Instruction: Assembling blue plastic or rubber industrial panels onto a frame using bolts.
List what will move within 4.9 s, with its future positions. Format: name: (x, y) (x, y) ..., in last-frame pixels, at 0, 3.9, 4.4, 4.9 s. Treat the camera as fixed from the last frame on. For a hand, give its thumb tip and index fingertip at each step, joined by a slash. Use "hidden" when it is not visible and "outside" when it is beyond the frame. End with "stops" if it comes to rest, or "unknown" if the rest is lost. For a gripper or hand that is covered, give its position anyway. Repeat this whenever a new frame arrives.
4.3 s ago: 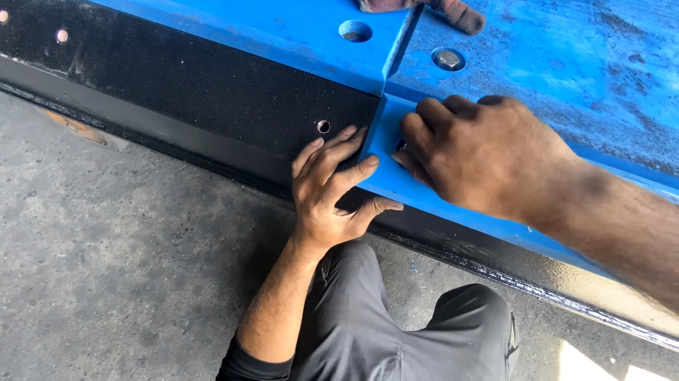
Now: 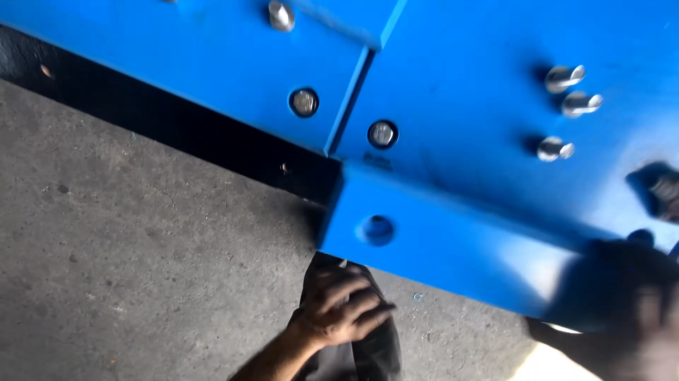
long blue edge strip with two holes: (467, 252) (492, 261) (495, 266) (487, 277)
right hand: (528, 308)/(608, 257) (536, 329)/(593, 338) (541, 334)/(598, 340) (536, 336)/(609, 357)

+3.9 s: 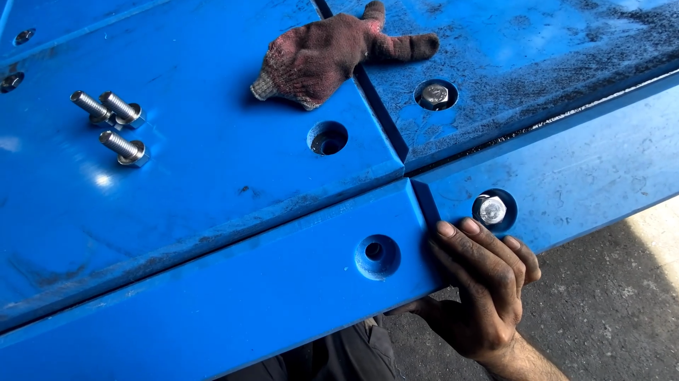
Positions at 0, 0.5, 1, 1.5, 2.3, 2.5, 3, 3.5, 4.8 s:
long blue edge strip with two holes: (223, 302) (221, 306) (202, 335) (179, 357) (148, 376) outside (163, 351) (153, 350) (155, 349)
silver hex bolt: (125, 148) (125, 148) (125, 148) (125, 148) (125, 148) (115, 141) (351, 179) (453, 236) (428, 225)
right hand: (391, 300)/(431, 251) (394, 302)/(435, 248) (400, 308)/(450, 257) (399, 305)/(453, 259) (257, 357)/(262, 295) (66, 199)/(55, 145) (303, 252)/(320, 207) (445, 287)/(445, 249) (418, 265)/(449, 243)

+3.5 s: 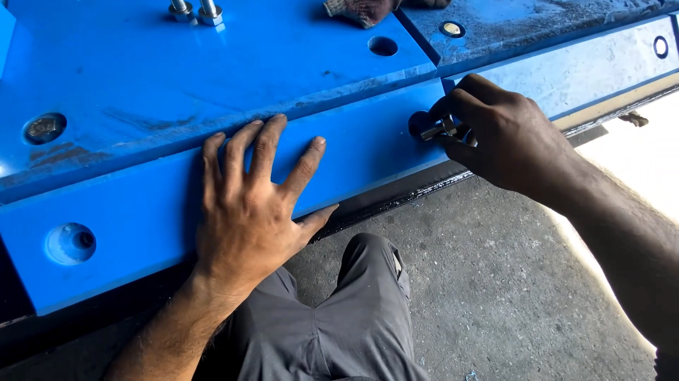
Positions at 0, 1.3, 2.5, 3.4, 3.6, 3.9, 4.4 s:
silver hex bolt: (439, 129) (422, 128) (431, 122) (423, 125) (421, 125) (417, 126) (411, 126)
right hand: (443, 144)/(442, 115) (423, 138)/(441, 123) (419, 135)/(448, 115) (424, 133)/(452, 119) (422, 130)/(451, 121) (421, 131)/(447, 124) (448, 149)/(466, 114)

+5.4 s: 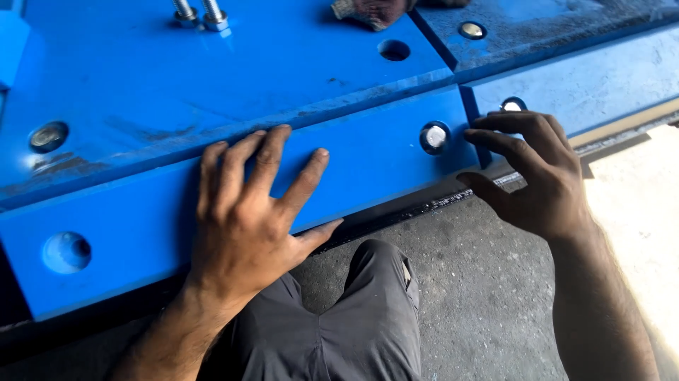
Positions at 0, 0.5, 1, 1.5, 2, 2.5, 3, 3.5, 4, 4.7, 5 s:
long blue edge strip with two holes: (255, 196) (250, 201) (188, 242) (149, 246) (127, 239) (121, 254) (121, 247) (127, 239) (140, 238) (156, 231) (144, 243)
silver hex bolt: (214, 15) (214, 15) (208, 4) (71, 257) (68, 247) (71, 259) (60, 261) (86, 249) (85, 256) hidden hidden
left hand: (340, 229)/(324, 158) (244, 265)/(197, 250) (129, 332)/outside (139, 323)/outside (133, 312)/outside (128, 303)/outside (131, 299)/outside (131, 298)/outside (140, 298)/outside (145, 295)/outside (152, 284)/outside
right hand: (459, 182)/(468, 134) (217, 76)/(211, 37) (189, 28)/(200, 6) (76, 276)/(1, 278) (79, 278)/(34, 274) (69, 282)/(12, 296) (67, 284)/(15, 282) (64, 288)/(70, 228) (73, 283)/(63, 233) (61, 287)/(64, 243) (77, 257)/(95, 217)

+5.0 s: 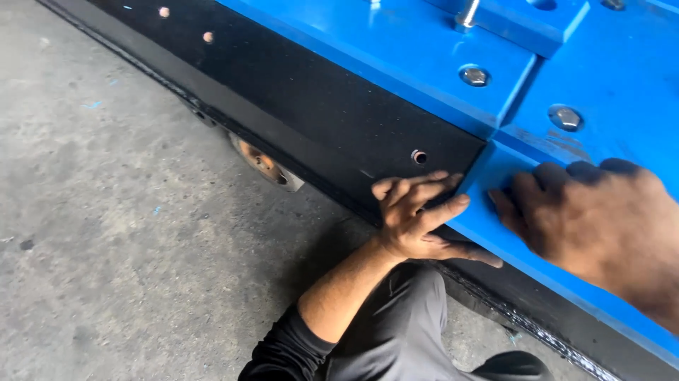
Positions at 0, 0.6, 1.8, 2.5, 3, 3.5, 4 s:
long blue edge strip with two holes: (584, 265) (545, 224) (548, 227) (620, 276) outside outside outside
silver hex bolt: hidden (522, 190) hidden (522, 198) (570, 236) (641, 290) (641, 290)
left hand: (496, 265)/(467, 197) (500, 258)/(477, 194) (509, 261)/(493, 196) (515, 268)/(491, 201) (519, 268)/(488, 207) unknown
right hand: (499, 210)/(536, 204) (521, 207)/(534, 195) (531, 200)/(550, 186) (539, 216)/(571, 199) (546, 238)/(550, 195) outside outside

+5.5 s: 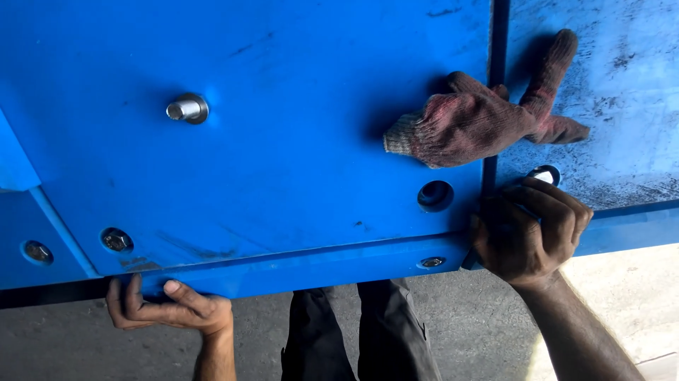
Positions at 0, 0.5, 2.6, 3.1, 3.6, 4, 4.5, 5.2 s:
long blue edge strip with two holes: (302, 273) (310, 271) (373, 267) (346, 213) (346, 213) (346, 213) (346, 213) hidden
long blue edge strip with two holes: (14, 159) (14, 159) (14, 159) (14, 159) (14, 159) (14, 159) outside (75, 17)
silver hex bolt: (188, 109) (188, 109) (523, 262) (270, 177) (188, 181) (188, 181) hidden hidden
left hand: (174, 283)/(148, 275) (172, 290)/(145, 276) (194, 280)/(161, 266) (166, 262)/(126, 250) (74, 302)/(65, 284) outside outside outside
right hand: (469, 213)/(493, 201) (474, 224)/(493, 219) (483, 251)/(502, 257) (265, 184)/(270, 177) (55, 218)/(59, 200) outside outside (4, 58)/outside

